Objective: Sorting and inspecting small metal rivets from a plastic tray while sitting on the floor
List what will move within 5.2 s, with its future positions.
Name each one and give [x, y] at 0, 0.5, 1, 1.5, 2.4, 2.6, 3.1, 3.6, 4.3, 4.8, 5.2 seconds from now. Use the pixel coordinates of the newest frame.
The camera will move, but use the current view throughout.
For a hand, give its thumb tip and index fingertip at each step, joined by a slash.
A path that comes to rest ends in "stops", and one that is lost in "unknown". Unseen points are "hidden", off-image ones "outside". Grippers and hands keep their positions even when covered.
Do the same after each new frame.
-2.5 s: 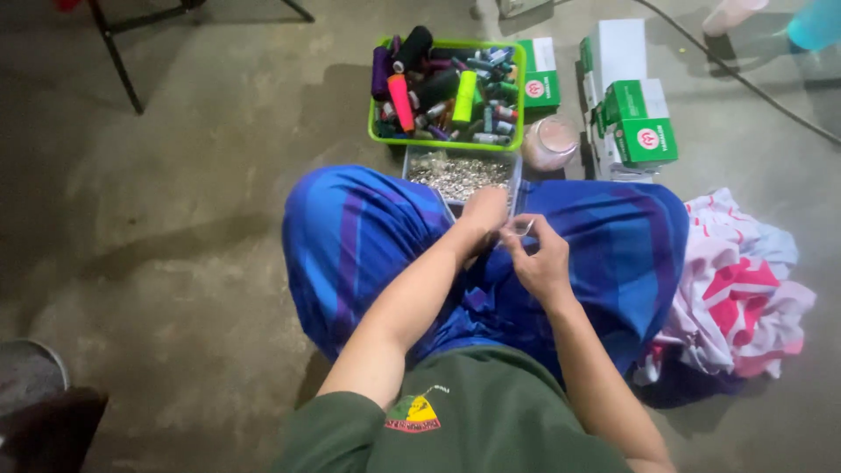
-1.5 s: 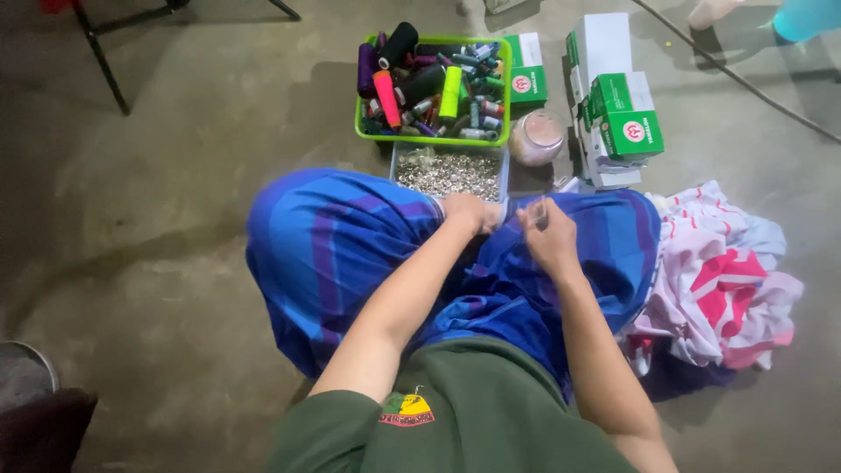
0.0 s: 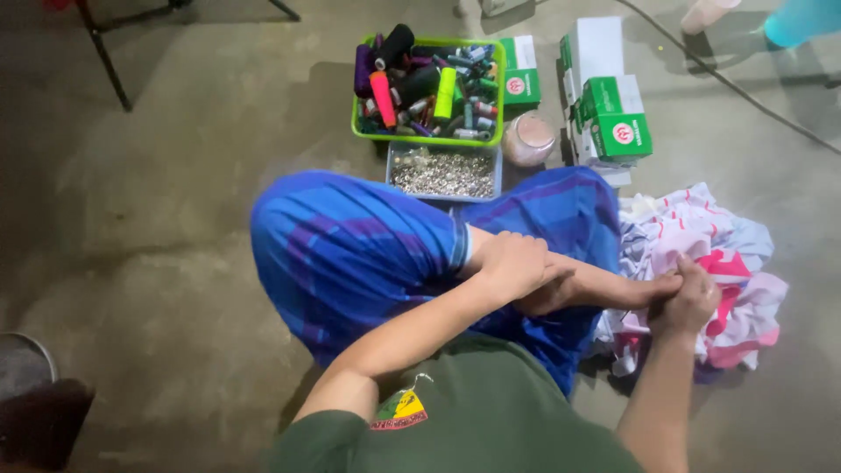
small clear plastic pouch of rivets: [703, 285] [705, 281] [640, 238] [486, 184] [479, 196] [479, 187] [495, 197] [506, 200] [495, 200] [477, 187] [478, 184]
left hand: [573, 270]/[535, 262] [559, 266]/[534, 254] [558, 257]/[546, 241] [464, 195]/[461, 195] [460, 201]/[447, 204] [452, 200]/[443, 202] [466, 206]/[453, 209] [475, 212]/[463, 210] [473, 209]/[460, 208] [459, 209]/[459, 204] [457, 197]/[459, 189]
right hand: [683, 260]/[681, 281] [692, 257]/[680, 283] [642, 226]/[638, 239] [478, 180]/[498, 190] [467, 199]/[487, 195] [467, 206]/[481, 185] [490, 211]/[498, 187] [493, 218]/[504, 192] [486, 202]/[493, 193] [480, 194]/[486, 187] [474, 191]/[483, 183]

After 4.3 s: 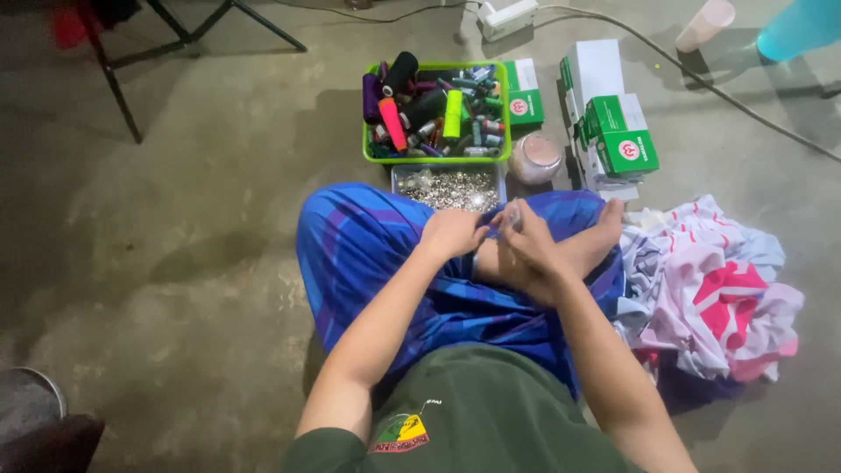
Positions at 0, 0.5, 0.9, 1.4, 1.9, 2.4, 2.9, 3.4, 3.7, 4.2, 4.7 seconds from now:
small clear plastic pouch of rivets: [507, 218] [486, 205] [488, 202] [488, 204] [486, 203] [498, 198] [484, 198] [476, 206] [477, 204] [474, 205] [485, 186]
left hand: [486, 228]/[473, 227] [469, 228]/[469, 222] [466, 215]/[468, 207] [462, 213]/[464, 210] [456, 209]/[455, 210] [452, 210]/[451, 210] [458, 211]/[461, 213] [451, 211]/[454, 213] [451, 211]/[454, 213] [450, 211]/[452, 215] [452, 210]/[454, 196]
right hand: [499, 220]/[504, 211] [491, 212]/[496, 206] [485, 209]/[493, 201] [482, 207]/[492, 199] [482, 215]/[490, 209] [492, 201]/[498, 200] [483, 198]/[488, 198] [474, 209]/[477, 214] [475, 209]/[479, 215] [472, 210]/[476, 217] [487, 195]/[488, 189]

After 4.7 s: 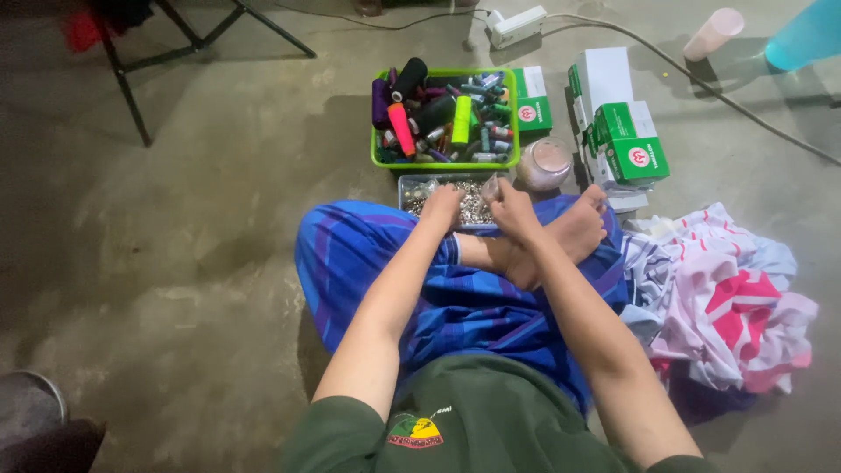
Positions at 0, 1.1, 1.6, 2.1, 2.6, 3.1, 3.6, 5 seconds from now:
left hand: [458, 215]/[461, 202] [454, 204]/[458, 202] [454, 206]/[455, 202] [463, 205]/[468, 202] [469, 217]/[471, 215] [466, 212]/[470, 206] [467, 213]/[469, 214] [462, 196]/[461, 189]
right hand: [493, 201]/[494, 195] [486, 205]/[493, 203] [486, 207]/[493, 203] [489, 203]/[495, 202] [495, 199]/[499, 199] [492, 201]/[498, 200] [492, 202]/[498, 202] [494, 190]/[503, 176]

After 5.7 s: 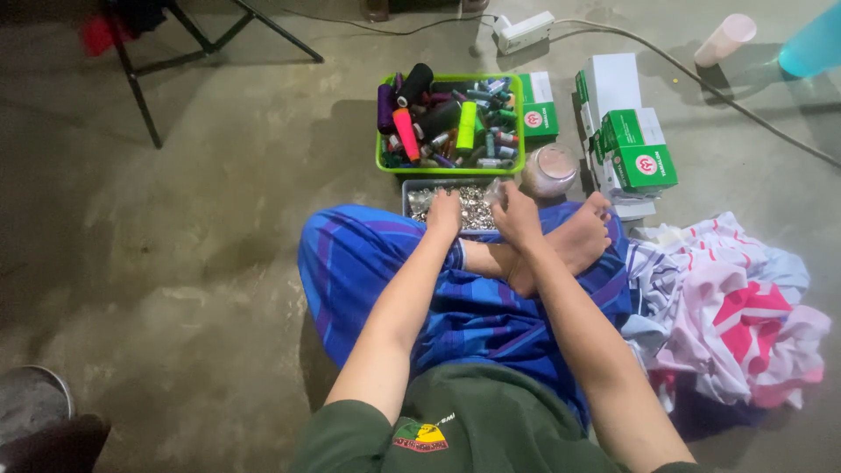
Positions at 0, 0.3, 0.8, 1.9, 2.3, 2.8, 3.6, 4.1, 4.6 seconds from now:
small clear plastic pouch of rivets: [497, 193] [498, 195] [491, 201] [485, 201] [481, 201] [484, 205] [487, 201] stops
crumpled empty clear plastic bag: [424, 196] [424, 196] [424, 196] [424, 196] [424, 196] [424, 196] [424, 196] [435, 198] [449, 180]
left hand: [455, 210]/[453, 201] [454, 204]/[456, 207] [468, 212]/[468, 210] [468, 191]/[467, 190] [481, 194]/[480, 189] [484, 200]/[484, 202] [425, 203]/[416, 191] [418, 194]/[415, 192] [438, 190]/[436, 187]
right hand: [494, 203]/[499, 189] [494, 205]/[500, 193] [489, 210]/[490, 199] [475, 209]/[486, 200] [475, 210]/[482, 208] [479, 213]/[485, 207] [477, 206]/[482, 205] stops

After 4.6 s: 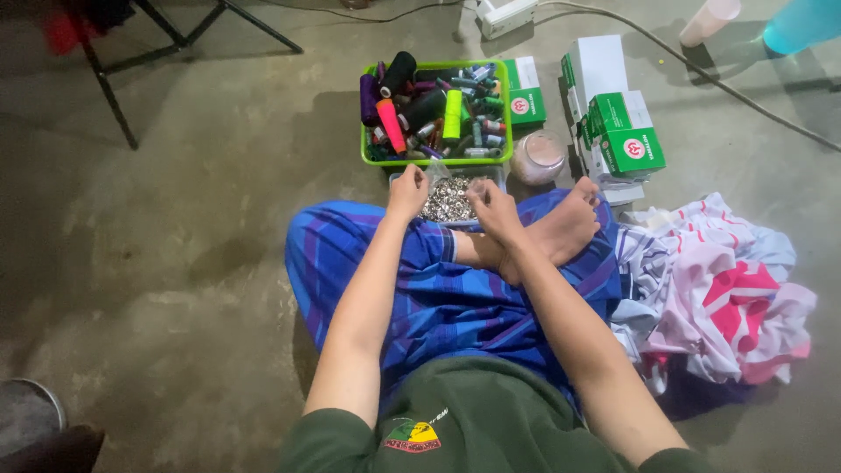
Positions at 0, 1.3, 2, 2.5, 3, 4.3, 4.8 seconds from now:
small clear plastic pouch of rivets: [477, 191] [527, 188] hidden hidden [508, 168] [476, 193] [474, 196]
crumpled empty clear plastic bag: [435, 172] [537, 155] [540, 147] [545, 150] [546, 158] stops
left hand: [425, 182]/[422, 179] [441, 201]/[439, 188] [441, 207]/[442, 198] [442, 206]/[442, 198] [435, 211]/[434, 207] [431, 205]/[434, 202] [435, 204]/[437, 205]
right hand: [467, 194]/[473, 192] [535, 169]/[536, 170] [540, 156]/[548, 154] [529, 153]/[537, 152] [491, 175]/[514, 159] [475, 202]/[479, 195] [473, 204]/[478, 195]

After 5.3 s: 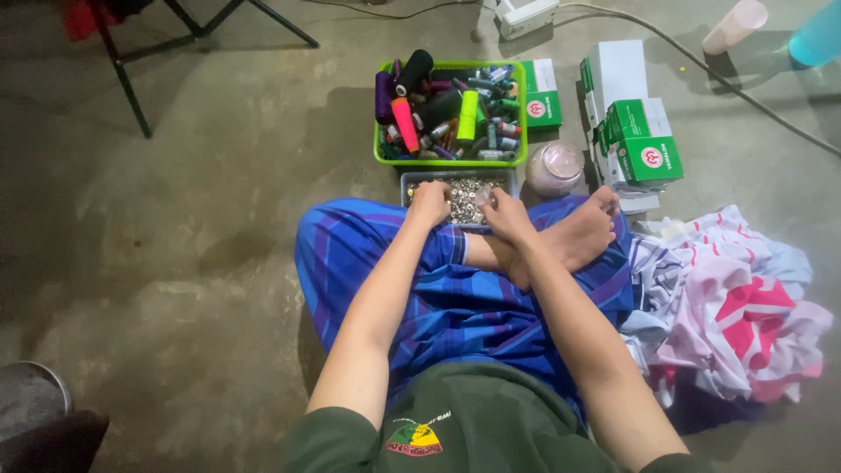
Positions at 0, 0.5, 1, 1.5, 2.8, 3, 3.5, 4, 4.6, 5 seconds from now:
small clear plastic pouch of rivets: [484, 197] [484, 197] [482, 198] [477, 198] [484, 194] [486, 196] [513, 219] [539, 212] [484, 202] [489, 196]
left hand: [447, 200]/[450, 202] [446, 201]/[451, 200] [452, 202]/[452, 200] [477, 190]/[477, 184] [458, 207]/[460, 209] [456, 209]/[458, 209] [472, 200]/[471, 201] [498, 198]/[498, 200] [453, 213]/[456, 204] [457, 215]/[459, 206]
right hand: [482, 206]/[488, 198] [482, 207]/[488, 196] [480, 208]/[486, 199] [477, 207]/[479, 197] [475, 202]/[482, 199] [478, 205]/[487, 202] [503, 221]/[511, 221] [530, 220]/[534, 215] [480, 211]/[479, 201] [486, 206]/[489, 203]

